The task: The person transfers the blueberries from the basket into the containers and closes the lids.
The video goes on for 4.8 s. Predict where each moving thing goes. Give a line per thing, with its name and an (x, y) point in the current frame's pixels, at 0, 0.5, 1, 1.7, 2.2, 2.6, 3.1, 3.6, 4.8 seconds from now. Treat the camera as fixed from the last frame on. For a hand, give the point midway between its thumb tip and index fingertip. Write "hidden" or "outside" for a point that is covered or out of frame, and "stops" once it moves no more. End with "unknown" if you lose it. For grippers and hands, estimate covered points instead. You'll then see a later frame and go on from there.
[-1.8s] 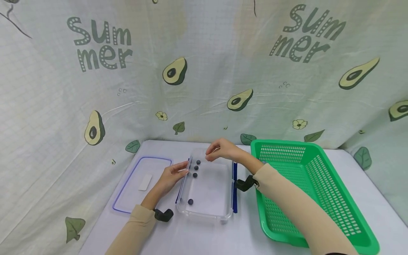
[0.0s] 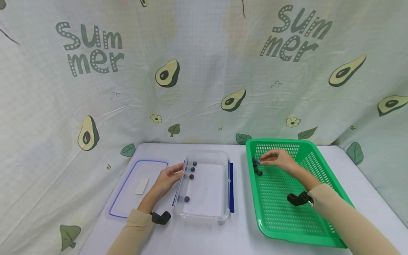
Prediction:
dark blueberry: (260, 174) (260, 174) (260, 174) (260, 172) (260, 171) (260, 169) (263, 166) (266, 158) (251, 144)
right hand: (264, 163) (263, 170) (263, 174) (263, 176) (263, 174) (264, 172) (267, 169) (269, 161) (254, 147)

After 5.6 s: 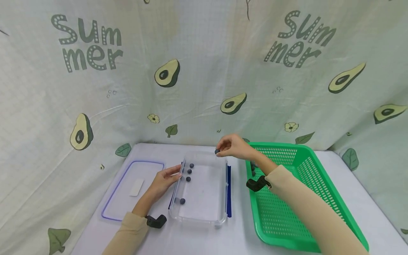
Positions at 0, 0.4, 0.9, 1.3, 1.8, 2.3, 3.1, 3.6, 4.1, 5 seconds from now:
dark blueberry: (217, 151) (206, 154) (196, 156) (190, 159) (189, 164) (188, 171) (186, 181) (186, 184) (188, 186) (188, 186)
right hand: (218, 154) (207, 158) (197, 159) (190, 162) (189, 167) (189, 174) (186, 185) (186, 187) (187, 184) (193, 169)

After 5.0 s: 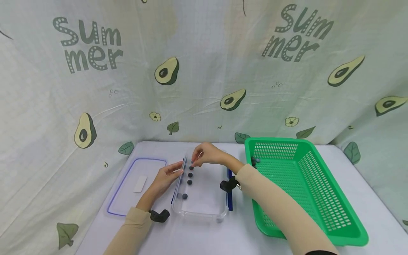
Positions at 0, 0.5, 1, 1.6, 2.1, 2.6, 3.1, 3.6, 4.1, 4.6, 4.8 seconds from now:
right hand: (193, 165) (207, 156) (230, 149) (254, 151) (261, 159) (260, 165) (259, 168) (259, 170) (257, 171) (260, 168) (261, 164)

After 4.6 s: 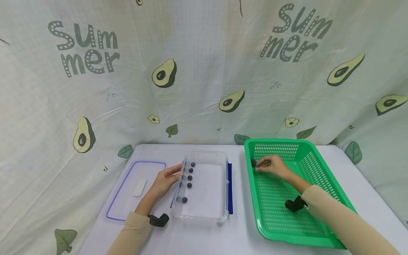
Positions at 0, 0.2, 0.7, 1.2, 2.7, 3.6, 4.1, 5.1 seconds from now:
dark blueberry: (256, 166) (257, 163) (257, 151) (249, 142) (195, 151) (188, 159) (187, 167) (206, 164)
right hand: (260, 170) (261, 166) (261, 154) (252, 144) (197, 154) (191, 162) (191, 168) (192, 167)

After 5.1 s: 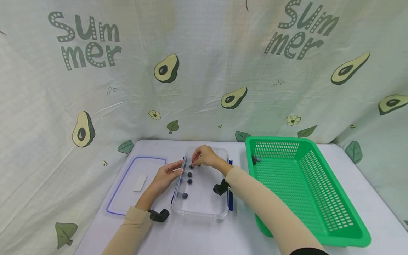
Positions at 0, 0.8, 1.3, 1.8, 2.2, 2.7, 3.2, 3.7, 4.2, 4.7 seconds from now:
pale blue blueberry: (259, 159) (259, 159) (259, 159) (259, 159) (259, 159) (259, 159) (259, 159) (259, 159) (262, 155) (266, 149)
right hand: (193, 164) (197, 149) (214, 140) (240, 137) (258, 142) (265, 153) (264, 158) (262, 158) (265, 157) (268, 152)

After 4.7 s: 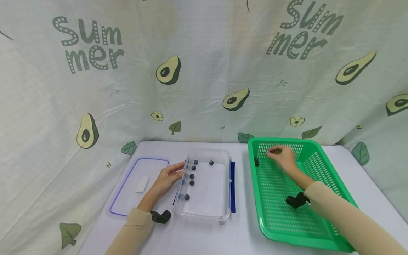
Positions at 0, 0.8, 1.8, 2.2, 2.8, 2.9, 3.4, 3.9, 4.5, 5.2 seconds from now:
pale blue blueberry: (268, 151) (266, 140) (219, 140) (207, 145) (198, 152) (197, 153) (194, 161) (194, 164) (193, 172) (193, 172)
right hand: (271, 153) (268, 141) (221, 142) (208, 147) (198, 154) (197, 154) (196, 162) (194, 164) (196, 167) (199, 157)

